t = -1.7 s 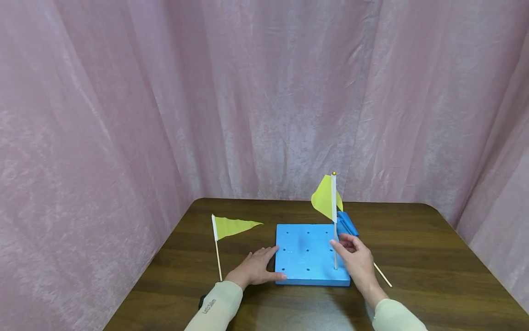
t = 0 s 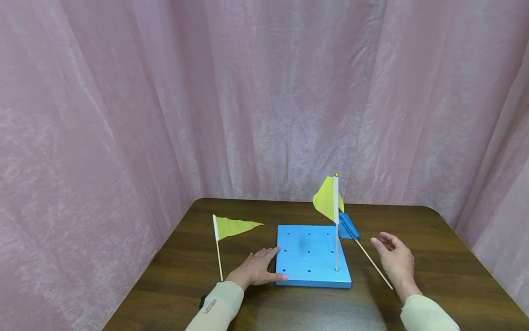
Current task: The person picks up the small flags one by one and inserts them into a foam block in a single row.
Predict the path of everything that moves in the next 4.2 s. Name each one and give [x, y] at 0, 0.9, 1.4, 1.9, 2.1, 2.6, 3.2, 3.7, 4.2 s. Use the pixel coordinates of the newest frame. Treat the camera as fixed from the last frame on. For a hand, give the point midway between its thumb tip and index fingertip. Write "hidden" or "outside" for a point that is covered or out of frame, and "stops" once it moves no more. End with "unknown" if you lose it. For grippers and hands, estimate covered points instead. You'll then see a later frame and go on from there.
right hand: [373, 235] [374, 247] [370, 252] [368, 258] [368, 259] [367, 260] [368, 262] [370, 261] [371, 256]

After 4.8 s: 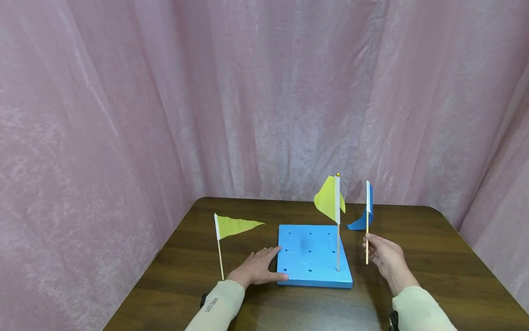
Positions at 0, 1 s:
blue pennant flag on a stick: [368, 211] [362, 172]
right hand: [361, 235] [358, 206]

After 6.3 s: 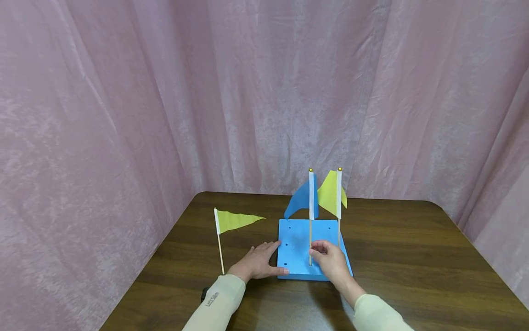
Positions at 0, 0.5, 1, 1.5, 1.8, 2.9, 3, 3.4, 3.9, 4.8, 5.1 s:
right hand: [307, 247] [309, 247] [320, 252] [337, 255] [344, 253] [340, 259] stops

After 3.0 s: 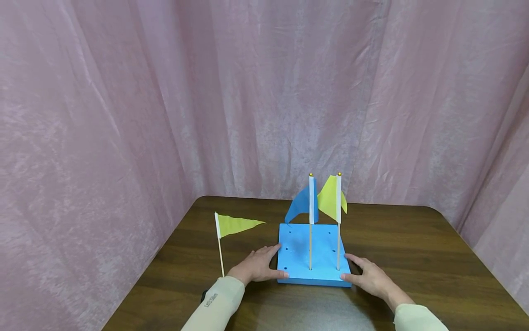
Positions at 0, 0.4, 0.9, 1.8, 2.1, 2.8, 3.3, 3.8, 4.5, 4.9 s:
left hand: [282, 258] [271, 248] [246, 230] [218, 233] [217, 237] [217, 245] stops

